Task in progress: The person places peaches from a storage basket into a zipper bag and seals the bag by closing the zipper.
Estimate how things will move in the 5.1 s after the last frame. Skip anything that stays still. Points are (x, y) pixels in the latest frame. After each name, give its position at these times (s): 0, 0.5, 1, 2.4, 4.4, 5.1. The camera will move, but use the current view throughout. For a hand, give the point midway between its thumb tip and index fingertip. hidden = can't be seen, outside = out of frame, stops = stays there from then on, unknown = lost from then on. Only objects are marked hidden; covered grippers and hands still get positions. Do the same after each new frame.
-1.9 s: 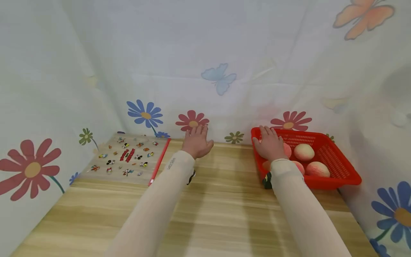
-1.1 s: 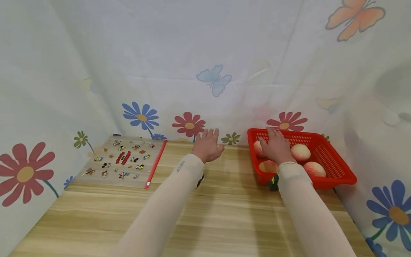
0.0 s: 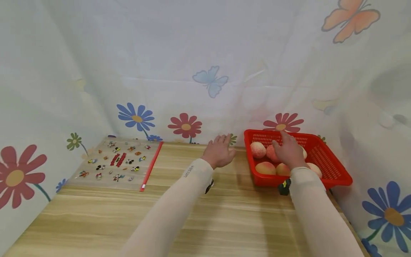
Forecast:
red plastic basket: (297, 161) (297, 161) (297, 161) (292, 161) (288, 160) (284, 160)
left hand: (228, 141) (236, 145) (241, 149) (249, 152) (247, 153) (242, 152)
right hand: (271, 135) (280, 137) (291, 141) (320, 151) (326, 166) (322, 164)

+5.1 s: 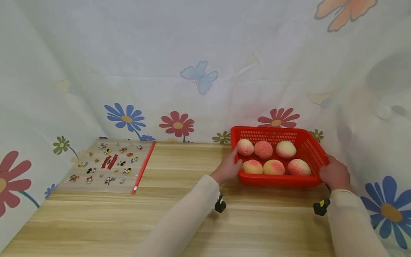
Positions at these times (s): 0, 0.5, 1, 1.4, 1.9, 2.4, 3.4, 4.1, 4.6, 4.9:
red plastic basket: (279, 158) (275, 159) (270, 158) (265, 158) (260, 158) (253, 158) (241, 158) (234, 158) (228, 158) (225, 158)
yellow-pink peach: (252, 168) (248, 168) (242, 168) (238, 168) (233, 168) (226, 168) (214, 167) (208, 167) (202, 168) (199, 168)
yellow-pink peach: (274, 168) (270, 168) (264, 168) (260, 168) (255, 168) (248, 168) (236, 168) (230, 168) (224, 168) (222, 168)
left hand: (236, 151) (231, 151) (226, 151) (221, 151) (216, 152) (209, 151) (197, 151) (191, 151) (185, 152) (182, 151)
right hand: (318, 161) (316, 161) (310, 161) (307, 161) (302, 160) (294, 159) (282, 159) (275, 159) (269, 159) (266, 159)

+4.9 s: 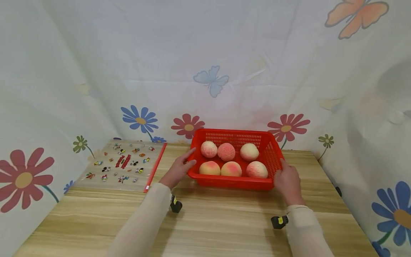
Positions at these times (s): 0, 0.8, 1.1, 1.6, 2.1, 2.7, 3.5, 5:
red plastic basket: (235, 160) (228, 160) (225, 160) (220, 159) (216, 159) stops
yellow-pink peach: (209, 169) (203, 170) (200, 169) (195, 170) (192, 169) (190, 169) stops
yellow-pink peach: (231, 170) (225, 170) (221, 170) (217, 169) (213, 169) stops
left hand: (193, 153) (186, 153) (183, 153) (178, 153) (174, 153) (172, 152) (163, 150) (153, 165)
right hand: (276, 163) (268, 162) (266, 162) (261, 162) (256, 163) stops

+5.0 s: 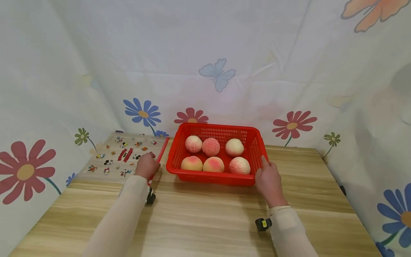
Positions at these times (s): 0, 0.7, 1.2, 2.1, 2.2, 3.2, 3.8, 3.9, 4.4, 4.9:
clear cartoon-print bag with red zipper: (125, 156) (126, 156) (127, 156) (126, 158) (127, 158) (131, 161) (134, 164) (136, 164) (136, 161) (141, 159)
left hand: (154, 160) (154, 160) (153, 159) (152, 155) (152, 155) (158, 154) (160, 153) (160, 153) (157, 150) (141, 139)
right hand: (257, 160) (257, 161) (257, 160) (217, 150) (212, 150) (174, 153) (163, 162) (163, 163) (160, 161) (166, 156)

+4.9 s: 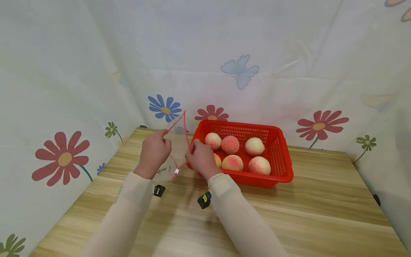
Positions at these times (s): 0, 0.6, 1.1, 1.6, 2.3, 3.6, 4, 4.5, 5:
clear cartoon-print bag with red zipper: (163, 153) (163, 147) (171, 151) (172, 155) (174, 155) stops
yellow-pink peach: (216, 161) (216, 161) (216, 161) (216, 161) (216, 161) (207, 157) (207, 152) (208, 143) (201, 135)
left hand: (163, 135) (150, 124) (164, 129) (169, 131) (172, 131) stops
right hand: (186, 151) (190, 151) (189, 151) (188, 149) (199, 147) (202, 158) (202, 151) (203, 143) (197, 136)

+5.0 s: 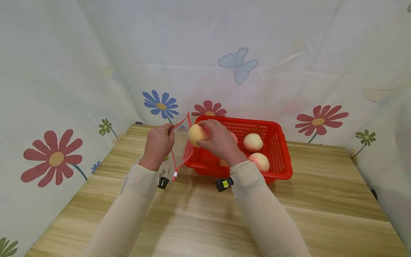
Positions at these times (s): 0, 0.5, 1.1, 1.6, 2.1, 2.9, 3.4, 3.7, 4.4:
yellow-pink peach: (198, 136) (187, 138) (182, 143) (165, 161) stops
right hand: (194, 134) (183, 137) (177, 142) (186, 139) (195, 139) (206, 146) (211, 151) (214, 156) (217, 158)

